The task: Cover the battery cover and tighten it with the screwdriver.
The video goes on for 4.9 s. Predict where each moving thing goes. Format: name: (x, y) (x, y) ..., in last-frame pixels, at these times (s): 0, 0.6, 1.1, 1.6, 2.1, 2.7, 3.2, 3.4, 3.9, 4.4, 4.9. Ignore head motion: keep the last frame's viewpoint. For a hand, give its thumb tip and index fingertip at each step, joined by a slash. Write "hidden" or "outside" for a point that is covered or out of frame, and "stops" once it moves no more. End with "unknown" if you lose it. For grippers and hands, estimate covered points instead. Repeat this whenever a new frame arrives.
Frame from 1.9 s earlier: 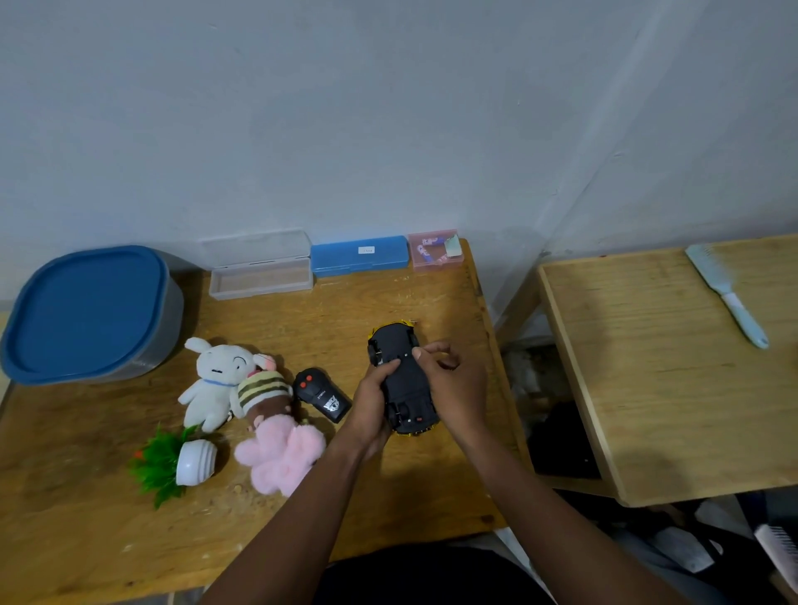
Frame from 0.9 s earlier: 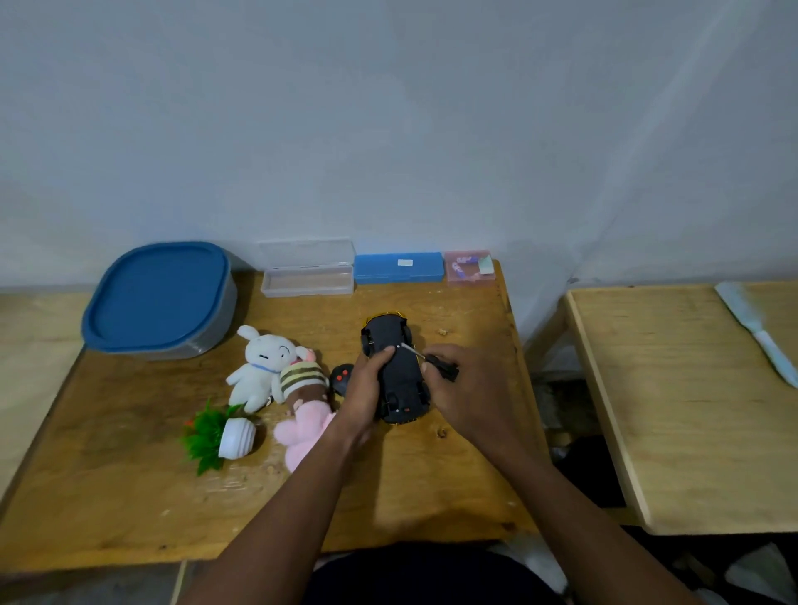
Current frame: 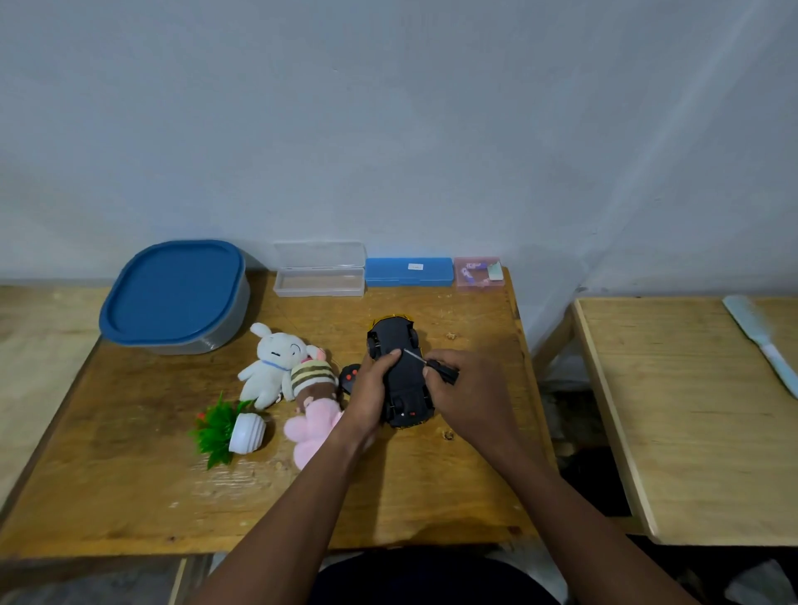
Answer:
gold toy car: (400, 371) (401, 366) (404, 364) (406, 355) (398, 348) (398, 338) (393, 331) (393, 334) (395, 333) (392, 325) (395, 325)
small black screwdriver: (434, 364) (437, 362) (438, 360) (445, 349) (437, 338) (438, 330) (432, 332) (434, 330) (436, 327) stops
left hand: (398, 353)/(402, 352) (398, 354)/(396, 336) (404, 352)/(401, 337) (406, 342)/(404, 325) (397, 333)/(396, 318) (398, 324)/(399, 309) (392, 318)/(391, 299) (392, 320)/(390, 304) (396, 320)/(395, 304) (393, 313)/(393, 295) (394, 313)/(394, 292)
right hand: (429, 366)/(417, 370) (432, 363)/(420, 366) (442, 345)/(438, 349) (441, 346)/(442, 358) (439, 341)/(442, 342) (438, 338)/(443, 331) (434, 344)/(436, 331) (434, 329)/(438, 335) (439, 334)/(437, 328) (425, 328)/(433, 328) (439, 304)/(440, 339)

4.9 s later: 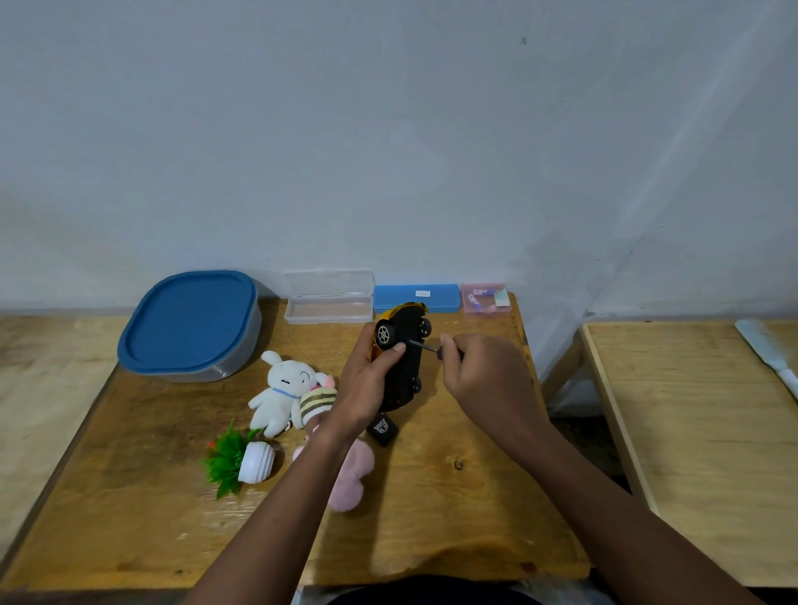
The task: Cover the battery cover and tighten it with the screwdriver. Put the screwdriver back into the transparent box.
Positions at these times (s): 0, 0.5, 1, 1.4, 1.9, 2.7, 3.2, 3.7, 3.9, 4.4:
gold toy car: (401, 354) (401, 348) (404, 353) (401, 356) (438, 376) (445, 360) stops
small black screwdriver: (438, 352) (439, 350) (439, 352) (439, 357) (467, 367) (473, 341) (460, 318) (349, 311) (331, 303) (334, 307)
left hand: (400, 342)/(400, 322) (402, 336)/(403, 320) (404, 341)/(405, 328) (403, 343)/(402, 332) (421, 348)/(450, 357) (468, 357)/(435, 333) (423, 330)/(393, 310) (314, 316)/(284, 292) (319, 318)/(286, 281) (311, 310)/(290, 279)
right hand: (444, 334)/(446, 369) (434, 346)/(442, 370) (437, 355)/(440, 352) (435, 349)/(440, 378) (446, 364)/(445, 372) (462, 349)/(460, 349) (459, 323)/(455, 333) (363, 315)/(351, 307) (341, 307)/(330, 300) (345, 305)/(339, 299)

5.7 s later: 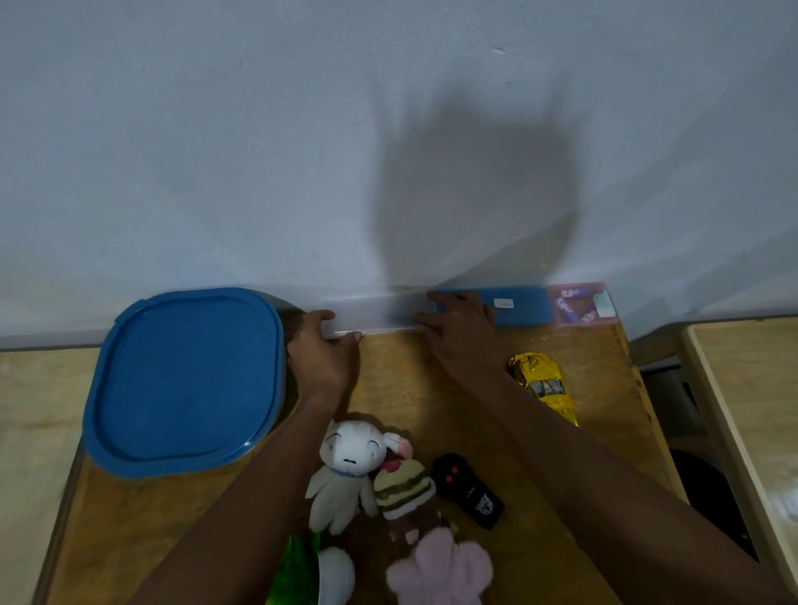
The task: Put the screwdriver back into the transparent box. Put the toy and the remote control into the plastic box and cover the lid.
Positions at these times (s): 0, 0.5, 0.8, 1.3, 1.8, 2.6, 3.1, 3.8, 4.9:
blue plastic lid: (185, 380) (185, 380) (185, 380) (185, 380) (185, 380) (184, 382) (149, 379) outside outside
left hand: (360, 333)/(332, 314) (353, 331)/(335, 315) (334, 347)/(328, 337) (274, 442)/(253, 416) (82, 446)/(58, 421) (97, 415)/(76, 408) (33, 431)/(27, 436) outside (356, 574)/(327, 482)
right hand: (421, 325)/(416, 317) (425, 337)/(416, 317) (420, 370)/(419, 336) (370, 450)/(358, 409) (155, 451)/(193, 385) (252, 403)/(261, 375) (235, 408)/(257, 373) outside (388, 595)/(384, 494)

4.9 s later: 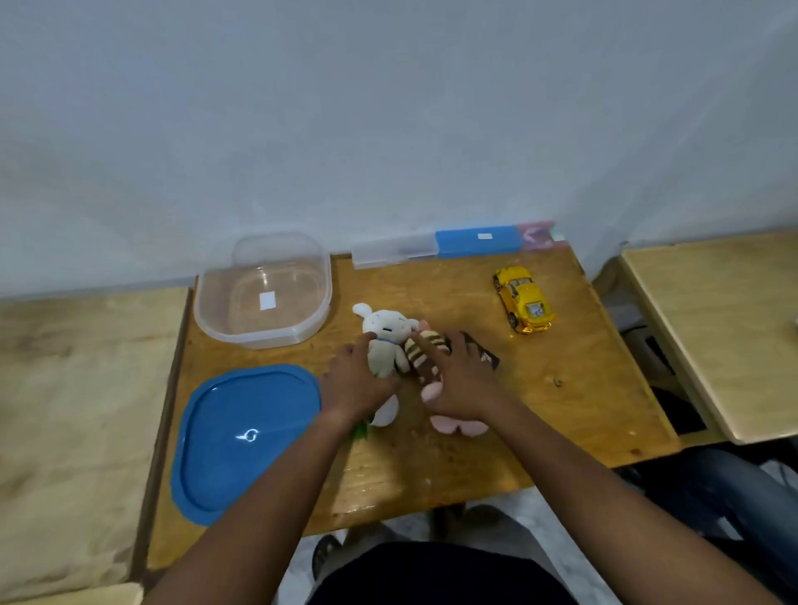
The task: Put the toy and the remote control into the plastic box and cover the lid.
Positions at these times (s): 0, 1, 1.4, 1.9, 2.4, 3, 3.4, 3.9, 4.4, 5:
white plush dog: (387, 339) (387, 339) (387, 339) (381, 333) (262, 283) (263, 290) (256, 286) stops
black remote control: (481, 353) (481, 353) (481, 353) (463, 339) (331, 256) (295, 266) (302, 263) stops
toy plant in white pot: (374, 414) (376, 417) (373, 420) (373, 420) (373, 420) (373, 420) (373, 420) (375, 413) (262, 295) (266, 313)
striped plush cake: (426, 351) (426, 351) (426, 351) (426, 351) (426, 351) (426, 351) (426, 351) (417, 359) (333, 211) (297, 268)
pink plush flower: (454, 409) (454, 409) (454, 409) (454, 409) (454, 409) (454, 409) (454, 409) (457, 409) (329, 271) (310, 319)
left hand: (402, 379)/(374, 336) (417, 414)/(367, 368) (417, 377)/(367, 363) (389, 350)/(365, 320) (271, 293)/(252, 285) (254, 299)/(239, 291) (336, 329)/(323, 318) (399, 412)/(380, 382) (282, 294)/(254, 266) (275, 303)/(276, 296)
right hand: (424, 399)/(415, 331) (432, 392)/(416, 354) (424, 370)/(423, 330) (462, 349)/(461, 332) (336, 263)/(330, 234) (300, 261)/(294, 254) (363, 323)/(361, 278) (453, 427)/(410, 382) (317, 272)/(316, 224) (291, 308)/(278, 274)

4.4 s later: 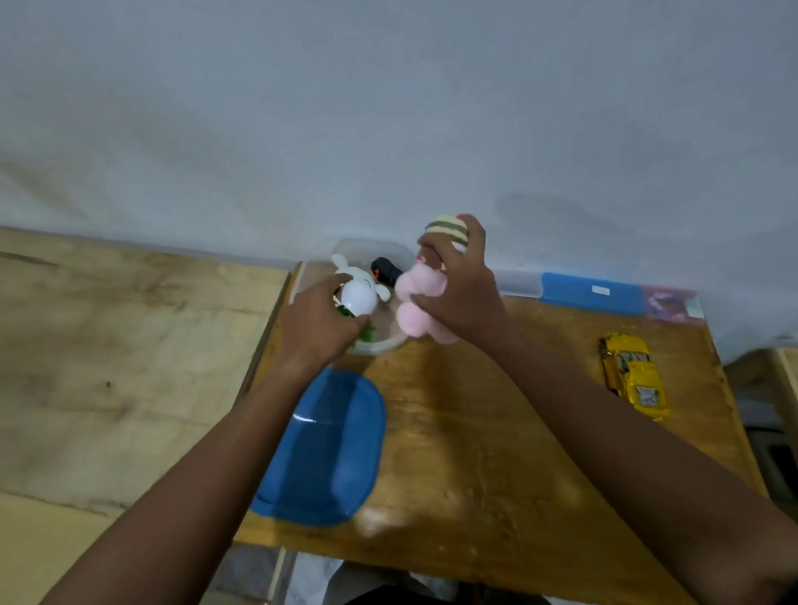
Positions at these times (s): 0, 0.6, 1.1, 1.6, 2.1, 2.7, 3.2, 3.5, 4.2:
blue plastic lid: (318, 445) (318, 445) (318, 445) (313, 446) (312, 395) (358, 289) (356, 289) (363, 287) (368, 289)
toy plant in white pot: (354, 308) (350, 318) (329, 311) (329, 311) (329, 311) hidden hidden hidden hidden
striped plush cake: (445, 237) (389, 277) (384, 275) (384, 275) (384, 275) hidden hidden hidden hidden
pink plush flower: (426, 303) (390, 334) (381, 318) (381, 318) (381, 318) hidden hidden hidden hidden
left hand: (374, 313)/(354, 277) (361, 311)/(364, 303) (342, 316)/(333, 288) (286, 434)/(246, 424) (240, 397)/(221, 380) (297, 273)/(300, 261) (301, 269)/(302, 265) (307, 267)/(314, 274) (307, 261)/(298, 264)
right hand: (413, 299)/(425, 250) (374, 317)/(370, 280) (360, 299)/(367, 272) (365, 452)/(369, 430) (383, 393)/(386, 370) (420, 280)/(423, 271) (420, 278)/(422, 271) (423, 276)/(411, 269) (438, 262)/(438, 266)

